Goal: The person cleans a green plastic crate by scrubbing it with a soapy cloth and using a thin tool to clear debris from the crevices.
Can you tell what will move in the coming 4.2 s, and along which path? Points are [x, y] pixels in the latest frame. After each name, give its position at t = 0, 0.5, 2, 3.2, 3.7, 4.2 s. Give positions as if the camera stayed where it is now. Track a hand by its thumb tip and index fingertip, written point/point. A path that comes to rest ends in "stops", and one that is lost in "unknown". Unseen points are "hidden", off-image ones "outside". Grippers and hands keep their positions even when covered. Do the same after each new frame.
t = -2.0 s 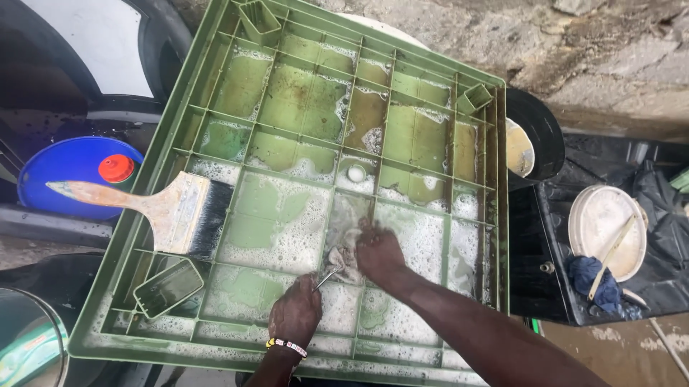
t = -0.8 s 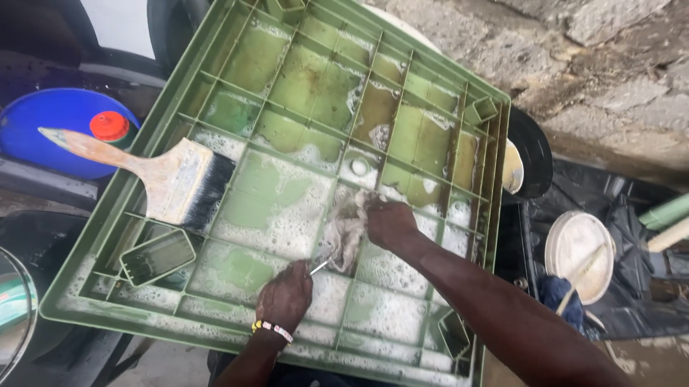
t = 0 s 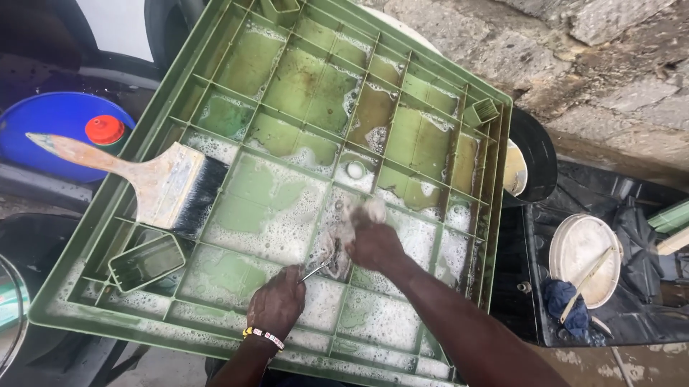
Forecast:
soapy grey cloth: [344, 236] [341, 233] [346, 249] [334, 249] [334, 250] [333, 230]
right hand: [351, 249]/[356, 212] [362, 232]/[360, 223] [354, 265]/[352, 268] [333, 268]/[332, 265] [347, 276]/[337, 266] [325, 235]/[333, 228]

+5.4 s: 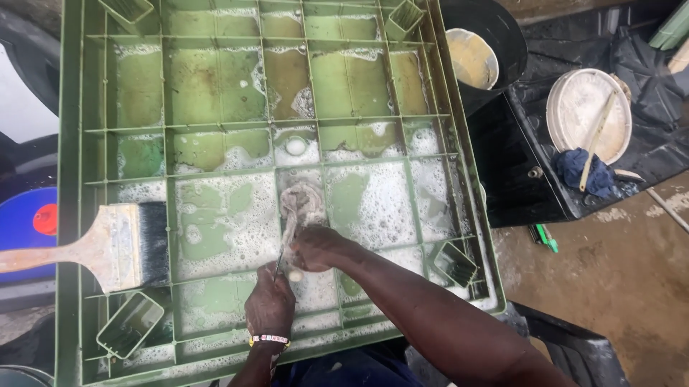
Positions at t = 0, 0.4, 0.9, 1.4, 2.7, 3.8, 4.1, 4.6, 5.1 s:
soapy grey cloth: [300, 213] [299, 209] [301, 212] [294, 173] [302, 201] [298, 223] [298, 190] [303, 184] [299, 181]
right hand: [295, 255]/[303, 258] [299, 253]/[308, 260] [306, 244]/[314, 251] [291, 178]/[306, 195] [311, 232]/[321, 240] [290, 250]/[294, 239] [298, 208]/[297, 192] [297, 199]/[292, 194] [297, 200]/[295, 210]

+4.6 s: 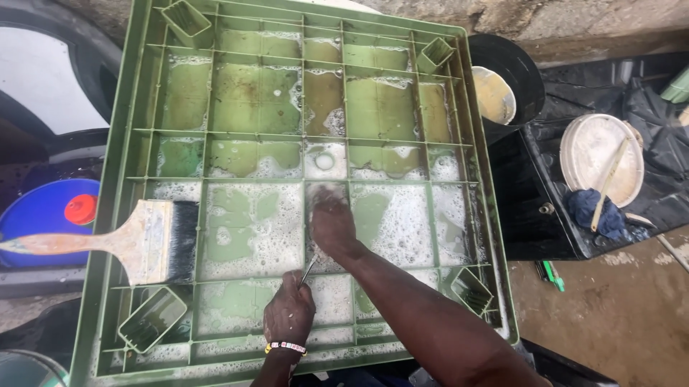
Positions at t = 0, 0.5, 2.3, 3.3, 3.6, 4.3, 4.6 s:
green plastic crate: [299, 188] [299, 188] [299, 188] [314, 193] [325, 217] [337, 206] [346, 199]
soapy grey cloth: [326, 200] [324, 197] [334, 248] [365, 285] [356, 315] [316, 315] [310, 295]
thin metal tool with yellow handle: [308, 269] [305, 268] [309, 275] [298, 306] [295, 313] [272, 275] [272, 239]
left hand: [299, 285]/[300, 281] [300, 284]/[299, 283] [315, 284]/[301, 279] unknown
right hand: [319, 214]/[315, 209] [320, 215]/[317, 224] [328, 263]/[322, 265] [362, 271]/[383, 258] [356, 305]/[384, 299] [332, 303]/[355, 302] [321, 298]/[334, 283]

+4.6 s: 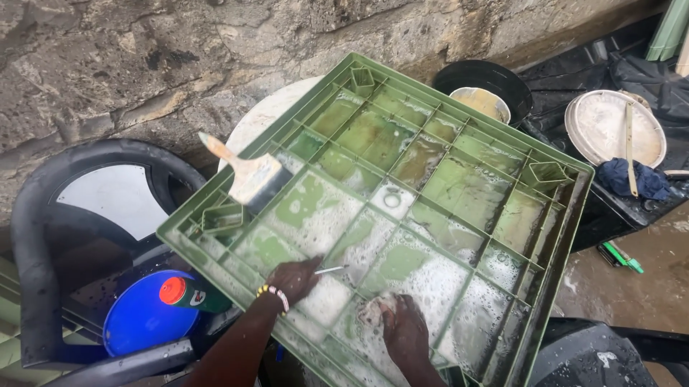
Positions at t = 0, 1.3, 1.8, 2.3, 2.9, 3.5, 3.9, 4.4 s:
green plastic crate: [382, 220] [402, 246] [388, 239] [384, 237] [387, 238] [399, 248] [392, 253] [389, 241]
soapy grey cloth: [375, 312] outside outside outside [518, 339] outside outside outside
thin metal tool with yellow handle: [328, 270] outside outside [348, 385] [353, 384] [357, 386] outside [345, 384]
left hand: [318, 277]/[322, 257] outside/[320, 379] outside outside outside outside outside outside
right hand: [386, 311]/[393, 296] outside/[365, 381] outside outside [508, 352]/[523, 321] outside outside outside

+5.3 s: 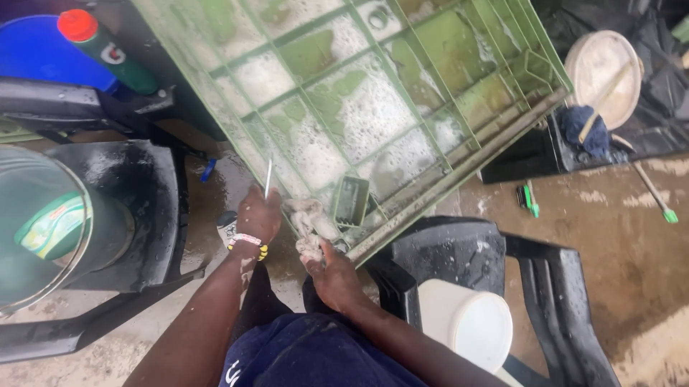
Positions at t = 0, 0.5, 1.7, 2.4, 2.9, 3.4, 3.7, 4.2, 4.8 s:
soapy grey cloth: [312, 228] [339, 253] [326, 272] [376, 266] stops
thin metal tool with yellow handle: [268, 178] [266, 174] [266, 177] [337, 231] [374, 280] [349, 269] [325, 258] [329, 274] [354, 276]
left hand: [271, 191]/[265, 202] [268, 192]/[264, 201] [266, 194]/[261, 201] [349, 226]/[372, 232] [279, 243]/[279, 233] [307, 249]/[290, 233] [307, 243]/[292, 234] stops
right hand: [307, 261]/[321, 242] [368, 263]/[380, 260] [358, 262]/[366, 254] [341, 265]/[347, 248] [393, 289]/[379, 267] [352, 279]/[347, 263] [331, 274]/[335, 264] [347, 298]/[335, 271] [367, 287]/[369, 292]

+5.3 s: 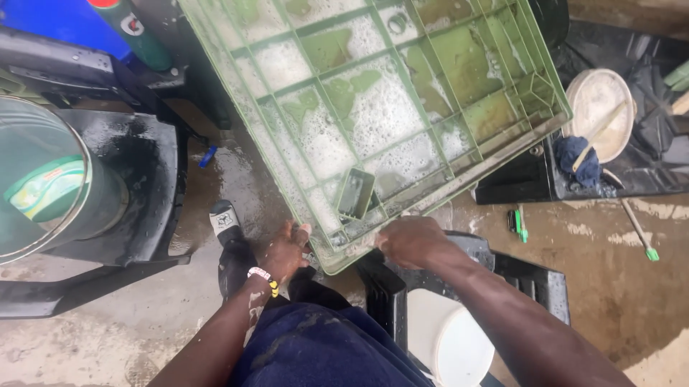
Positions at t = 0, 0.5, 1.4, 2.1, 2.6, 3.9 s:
thin metal tool with yellow handle: [378, 239] [364, 245] [360, 245] [378, 244] [399, 221] [445, 193]
left hand: [308, 224]/[294, 219] [307, 225]/[294, 220] [306, 227]/[294, 223] [311, 224]/[296, 222] [295, 228]/[283, 228] [278, 246]/[290, 240]
right hand: [381, 246]/[391, 256] [371, 247]/[381, 253] [367, 252]/[388, 265] [385, 246]/[391, 261] [404, 224]/[408, 230] [454, 195]/[455, 207]

